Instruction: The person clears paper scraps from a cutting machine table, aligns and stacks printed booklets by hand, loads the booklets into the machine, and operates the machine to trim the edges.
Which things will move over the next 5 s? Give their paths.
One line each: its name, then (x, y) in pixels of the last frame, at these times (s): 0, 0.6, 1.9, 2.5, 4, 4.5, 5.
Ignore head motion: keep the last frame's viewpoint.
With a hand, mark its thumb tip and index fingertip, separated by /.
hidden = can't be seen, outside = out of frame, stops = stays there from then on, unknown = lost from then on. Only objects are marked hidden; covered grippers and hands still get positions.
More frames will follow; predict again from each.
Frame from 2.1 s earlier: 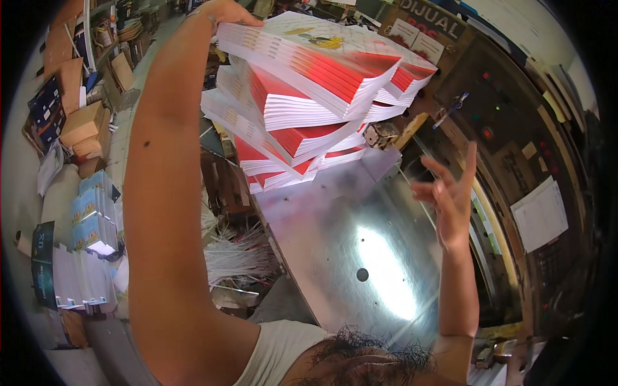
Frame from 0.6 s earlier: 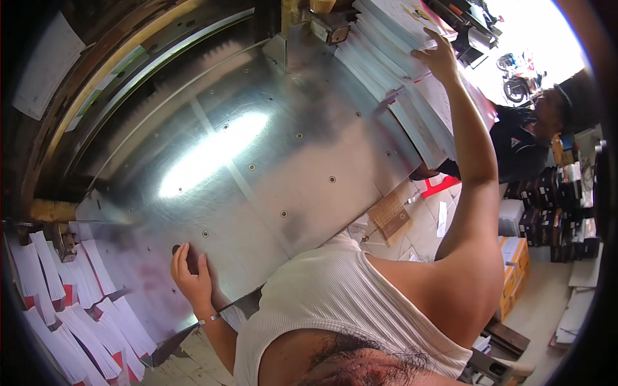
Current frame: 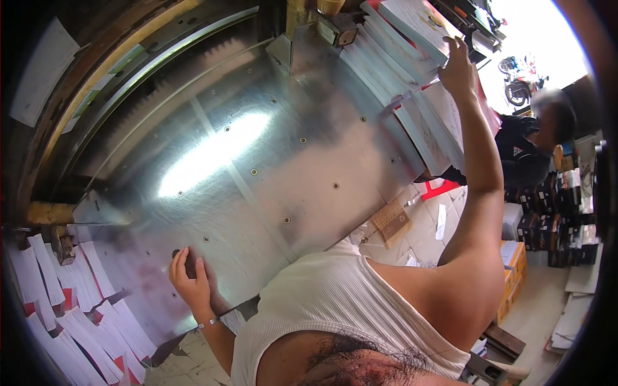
stack of red and white booklets: (415, 27) (421, 27) (208, 197) (217, 244) (205, 262) (188, 251) (190, 274)
left hand: (199, 261)/(186, 251) (200, 258)/(185, 248) (213, 281)/(190, 272) (181, 314)/(167, 294) (198, 293)/(170, 286) (196, 287)/(165, 282) (202, 289)/(182, 281)
right hand: (442, 64)/(444, 38) (479, 61)/(474, 36) (307, 123)/(299, 48) (270, 189)/(265, 154) (245, 233)/(225, 196) (224, 192)/(216, 164) (200, 260)/(173, 259)

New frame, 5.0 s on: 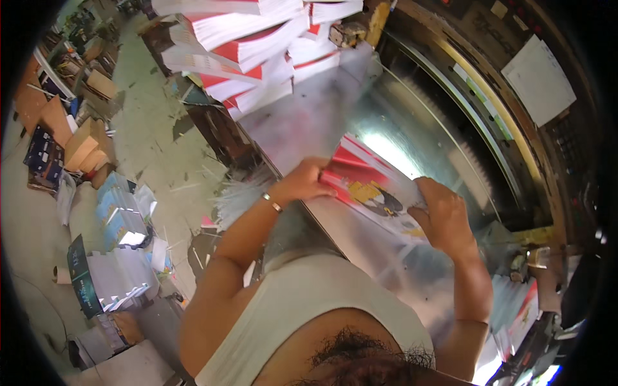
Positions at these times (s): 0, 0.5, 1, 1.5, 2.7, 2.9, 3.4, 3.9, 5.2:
stack of red and white booklets: (375, 191) (411, 186) (406, 189) (410, 188) (402, 191) (435, 191) (412, 231) (436, 121) (432, 97)
left hand: (336, 194)/(343, 173) (383, 166)/(387, 120) (346, 174)/(358, 156) (348, 177)/(354, 151) (336, 190)/(346, 176) (347, 162)/(359, 141) (429, 189)/(447, 173) (427, 122)/(398, 104) (424, 78)/(423, 90)
right hand: (416, 212)/(420, 190) (403, 225)/(419, 210) (407, 226)/(436, 214) (466, 219)/(515, 194) (473, 228)/(474, 191) (481, 255)/(496, 218) (433, 282)/(433, 274) (465, 164)/(461, 163) (439, 124)/(450, 128)

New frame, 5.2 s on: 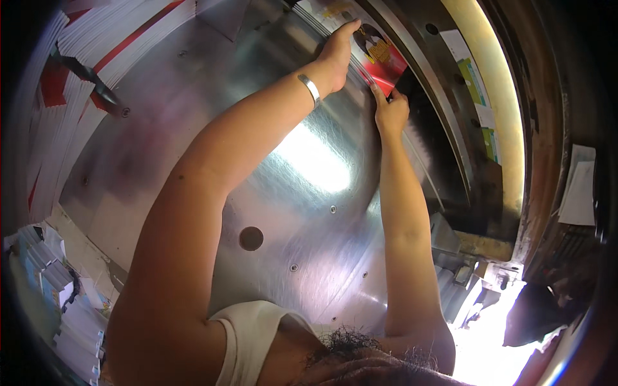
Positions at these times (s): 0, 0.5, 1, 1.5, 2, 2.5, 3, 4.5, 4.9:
stack of red and white booklets: (362, 43) (369, 58) (362, 56) (353, 35) stops
stack of red and white booklets: (470, 313) (470, 313) (470, 313) (467, 316) (459, 301) (474, 344) (425, 375) (325, 344) (334, 350)
left hand: (361, 22)/(350, 34) (359, 37)/(347, 55) (344, 25)/(353, 46) (291, 189)/(303, 144) (288, 195)/(296, 152) (293, 191)/(302, 155) (320, 312)/(342, 251) (254, 332)/(249, 298) (247, 317)/(235, 282)
right hand: (371, 86)/(386, 89) (380, 102)/(402, 98) (347, 313)/(373, 292) (473, 280)/(482, 281) (474, 260)/(476, 261) (493, 345)/(498, 348) outside (344, 319)/(384, 307) (349, 347)/(375, 338)

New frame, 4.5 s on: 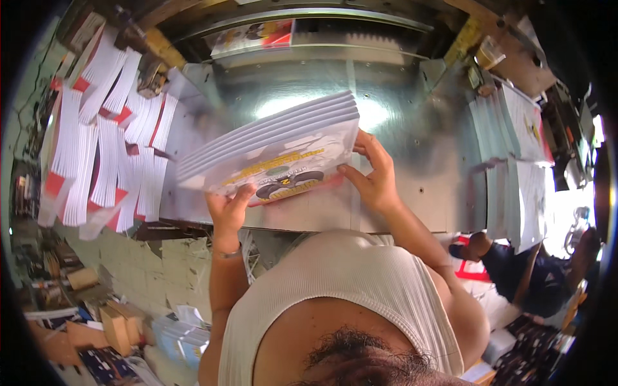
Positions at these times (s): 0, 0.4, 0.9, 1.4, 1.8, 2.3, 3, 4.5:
stack of red and white booklets: (275, 154) (276, 151) (286, 148) (279, 130) (276, 138) (289, 161) (297, 139) (286, 159)
left hand: (258, 190)/(238, 161) (251, 182)/(236, 163) (251, 172)/(239, 151) (255, 163)/(236, 140) (273, 182)/(265, 164) (240, 172)/(181, 140) (257, 164)/(243, 149) (273, 187)/(263, 167)
right hand: (342, 165)/(350, 128) (344, 176)/(356, 153) (519, 132)/(524, 122) (380, 100)/(381, 94) (332, 126)/(342, 63) (367, 154)/(370, 131) (355, 148)/(363, 126) (315, 154)/(306, 132)

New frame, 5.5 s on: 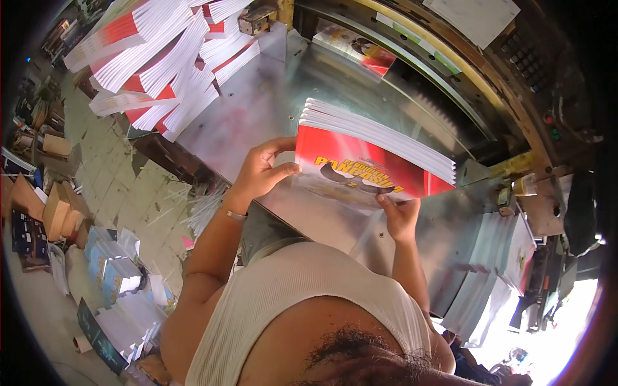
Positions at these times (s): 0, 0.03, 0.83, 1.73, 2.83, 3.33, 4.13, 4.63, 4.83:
stack of red and white booklets: (355, 48) (355, 48) (355, 48) (355, 48) (355, 48) (355, 48) (358, 51) (352, 57) (349, 60)
stack of red and white booklets: (369, 159) (368, 160) (400, 187) (430, 136) (419, 84) (417, 90) (419, 92) (417, 99) (416, 101)
left hand: (301, 169)/(302, 142) (301, 168)/(302, 142) (370, 155)/(371, 121) (342, 81)/(338, 79) (333, 79)/(336, 79) (323, 80)/(321, 79) (335, 43)/(348, 59) (335, 43)/(348, 60) unknown
right hand: (379, 196)/(389, 180) (381, 196)/(390, 179) (425, 230)/(435, 214) (444, 165)/(442, 165) (436, 84)/(424, 78) (430, 101)/(423, 102) (423, 96)/(422, 106) stops

